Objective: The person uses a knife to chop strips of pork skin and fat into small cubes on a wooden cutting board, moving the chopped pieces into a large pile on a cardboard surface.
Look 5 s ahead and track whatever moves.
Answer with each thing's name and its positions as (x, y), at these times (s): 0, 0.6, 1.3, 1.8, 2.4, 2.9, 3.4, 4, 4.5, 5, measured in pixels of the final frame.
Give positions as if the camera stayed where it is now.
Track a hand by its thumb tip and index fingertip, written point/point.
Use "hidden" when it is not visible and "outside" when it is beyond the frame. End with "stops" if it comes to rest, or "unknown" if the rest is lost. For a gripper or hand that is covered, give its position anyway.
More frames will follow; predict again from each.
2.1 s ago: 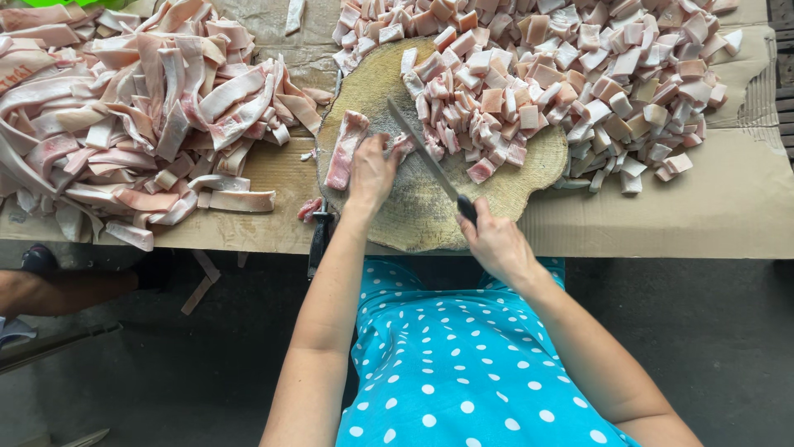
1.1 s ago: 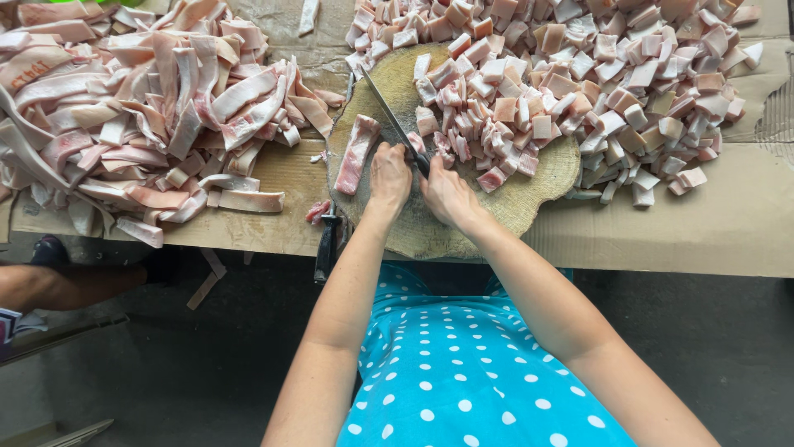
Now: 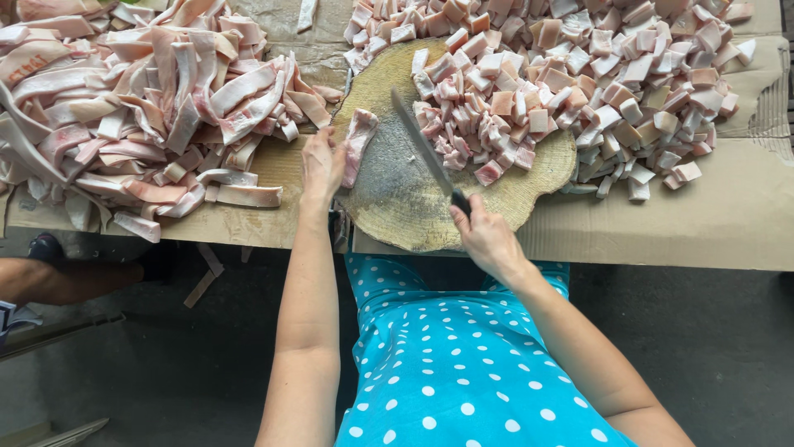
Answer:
black-handled kitchen knife: (432, 161) (453, 153) (432, 195) (402, 181) (400, 154) (410, 167) (442, 156) (426, 191) (399, 151) (408, 149)
short pink pork strip: (357, 147) (348, 146) (358, 138) (352, 145) (353, 122) (353, 122) (378, 150) (363, 169) (362, 175) (358, 169)
small reddish meat scrap: hidden hidden (387, 155) (394, 152) (295, 181) hidden hidden hidden hidden hidden
left hand: (347, 142)/(334, 129) (381, 135)/(373, 116) (387, 153)/(378, 147) (383, 168)/(382, 159) (301, 186)/(301, 183) (333, 140)/(321, 128) (373, 175)/(375, 143) (389, 150)/(386, 156) (389, 154)/(389, 158) (383, 148)/(384, 137)
right hand: (453, 207)/(469, 206) (469, 205)/(481, 204) (453, 239)/(468, 237) (424, 226)/(441, 219) (423, 199)/(439, 201) (432, 210)/(448, 206) (460, 202)/(477, 198) (449, 239)/(467, 232) (423, 194)/(438, 188) (431, 196)/(444, 183)

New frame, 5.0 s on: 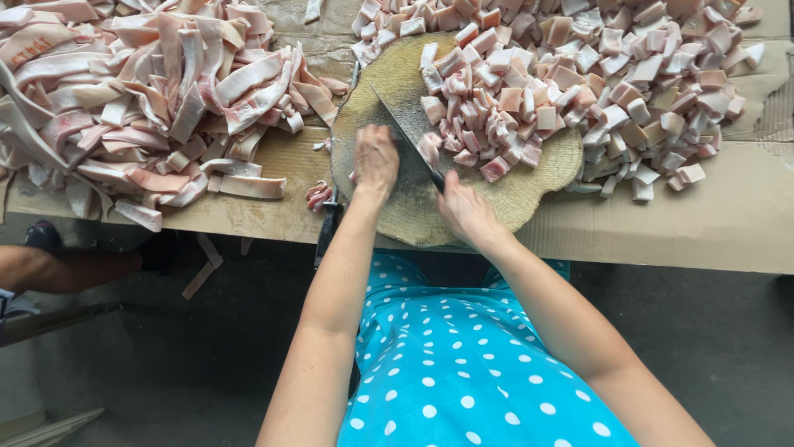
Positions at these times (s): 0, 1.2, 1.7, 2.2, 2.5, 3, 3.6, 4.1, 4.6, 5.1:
black-handled kitchen knife: (416, 149) (489, 138) (476, 137) (487, 139) (477, 143) (444, 162) (431, 180) (396, 120) (424, 147) (425, 175)
short pink pork strip: (365, 168) (388, 152) (396, 143) (414, 139) (411, 136) (400, 142) (399, 151) (403, 153) (398, 142) (398, 154)
left hand: (391, 148)/(391, 136) (439, 137)/(438, 124) (412, 153)/(403, 123) (416, 128)/(429, 123) (414, 124)/(422, 125) (399, 149)/(383, 129) (396, 148)/(395, 152) (399, 155)/(401, 155) (395, 148)/(393, 130) (401, 159)/(396, 142)
right hand: (437, 197)/(451, 184) (494, 182)/(497, 179) (485, 188)/(496, 186) (491, 192)/(500, 194) (485, 195)/(492, 197) (467, 215)/(478, 205) (453, 230)/(469, 222) (419, 167)/(434, 160) (445, 189)/(460, 187) (449, 221)/(465, 214)

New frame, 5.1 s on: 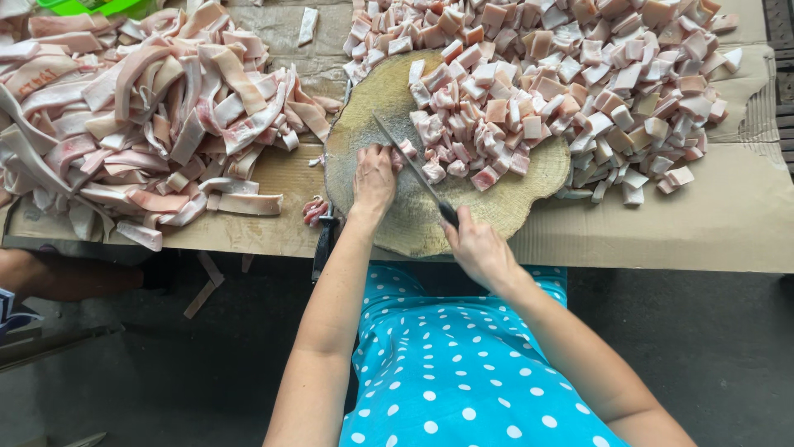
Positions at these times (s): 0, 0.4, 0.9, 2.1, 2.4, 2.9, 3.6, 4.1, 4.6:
black-handled kitchen knife: (421, 178) (421, 182) (388, 130) (421, 198) (399, 172) (366, 124) (481, 113) (425, 158) (446, 147)
short pink pork strip: (395, 158) (389, 155) (393, 149) (377, 149) (377, 153) (374, 145) hidden hidden hidden
flat pale pork skin strip: (251, 204) (251, 204) (251, 204) (251, 204) (251, 204) (251, 204) (251, 204) (249, 196) (243, 183)
left hand: (398, 163)/(393, 146) (388, 151)/(390, 154) (391, 155)/(395, 157) (372, 152)/(374, 151) (374, 152)/(374, 156) (379, 153)/(384, 148) (396, 149)/(403, 122) (270, 187)/(241, 187) (247, 179)/(239, 169)
right hand: (446, 222)/(461, 215) (443, 227)/(459, 218) (413, 176)/(427, 166) (444, 237)/(461, 231) (422, 211)/(437, 204) (389, 163)/(404, 158) (488, 168)/(500, 171) (445, 199)/(460, 196) (465, 191)/(480, 184)

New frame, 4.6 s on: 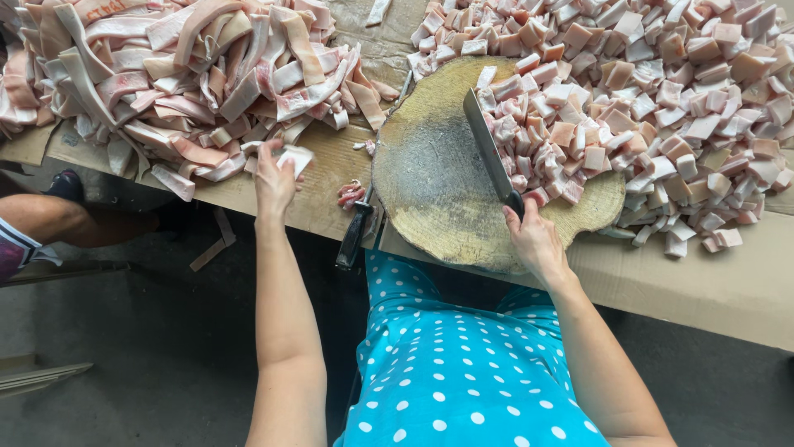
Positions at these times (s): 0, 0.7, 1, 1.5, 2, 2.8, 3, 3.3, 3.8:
black-handled kitchen knife: (495, 161) (491, 177) (481, 201) (458, 158) (447, 127) (461, 189) (446, 158) (430, 123) (488, 183)
flat pale pork skin strip: (289, 159) (445, 161) (438, 165) stops
left hand: (290, 155)/(284, 143) (452, 174)/(449, 147) (443, 160)/(445, 153) (440, 166)/(445, 158) (441, 174)/(442, 148) (426, 166)/(433, 155) (427, 173)/(434, 156) (433, 176)/(435, 159) (434, 180)/(429, 151)
right hand: (506, 208)/(521, 204) (504, 225)/(517, 223) (496, 249)/(513, 250) (472, 206)/(486, 206) (464, 173)/(478, 174) (477, 237)/(494, 234) (463, 208)/(477, 205) (446, 169)/(463, 166) (501, 227)/(516, 228)

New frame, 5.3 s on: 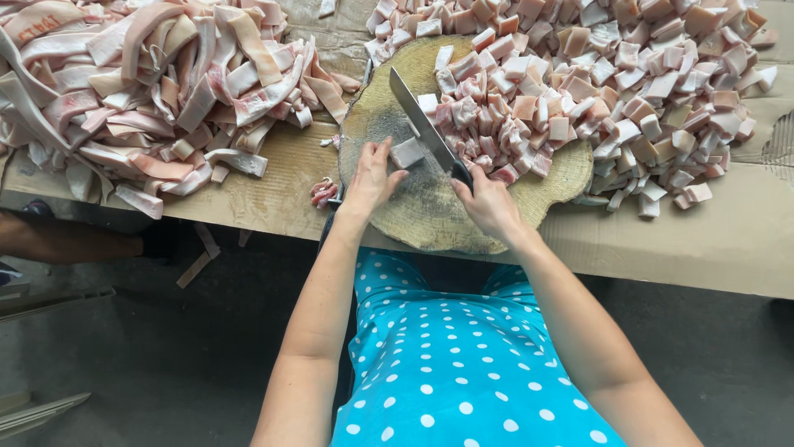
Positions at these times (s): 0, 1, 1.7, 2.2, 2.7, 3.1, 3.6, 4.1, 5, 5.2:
black-handled kitchen knife: (433, 137) (387, 135) (458, 144) (554, 143) (591, 118) (638, 71) (498, 174) (590, 68) (485, 93) (517, 67)
heap of chopped pork cubes: (502, 120) (502, 120) (498, 129) (500, 136) (546, 84) (572, 52) (558, 57) (586, 22) (546, 32) (546, 32)
left hand: (405, 179)/(390, 139) (398, 170)/(394, 161) (427, 143)/(426, 113) (495, 195)/(456, 117) (540, 114)/(530, 45) (571, 67)/outside (456, 130)/(440, 77) (559, 41)/(540, 6) (420, 116)/(417, 89) (410, 108)/(410, 90)
right hand: (452, 184)/(466, 184) (410, 178)/(428, 176) (479, 190)/(497, 187) (542, 206)/(560, 207) (572, 164)/(583, 168) (615, 131)/(620, 139) (527, 228)/(535, 226) (613, 115)/(633, 103) (507, 136)/(521, 135) (517, 123)/(533, 128)

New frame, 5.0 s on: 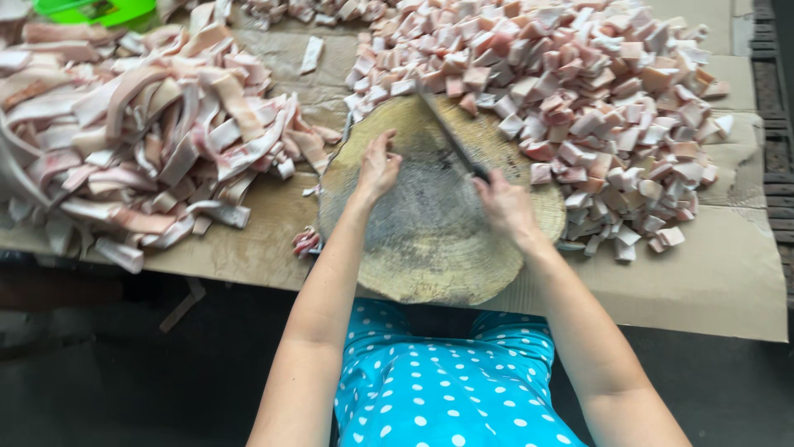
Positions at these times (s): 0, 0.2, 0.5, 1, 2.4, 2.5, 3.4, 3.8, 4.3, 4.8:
black-handled kitchen knife: (455, 139) (484, 116) (425, 165) (441, 179) (452, 215) (455, 213) (487, 212) (475, 181) (471, 158) (471, 230)
long white pork strip with red patch: (252, 145) (252, 145) (245, 141) (237, 126) (399, 215) (403, 217) (394, 212) (397, 215) (384, 211) (378, 215)
left hand: (397, 158)/(393, 132) (386, 151)/(386, 135) (287, 141)/(279, 128) (282, 143)/(274, 139) (391, 212)/(387, 211) (388, 211)/(384, 206) (458, 179)/(457, 177) (462, 179)/(459, 184) (447, 198)/(440, 165) (436, 182)/(434, 184)
right hand: (477, 179)/(491, 177) (486, 168)/(502, 172) (445, 208)/(461, 208) (455, 221)/(472, 219) (467, 264)/(484, 262) (470, 262)/(487, 261) (499, 265)/(518, 263) (488, 232)/(504, 228) (487, 218)/(504, 213) (486, 276)/(504, 272)

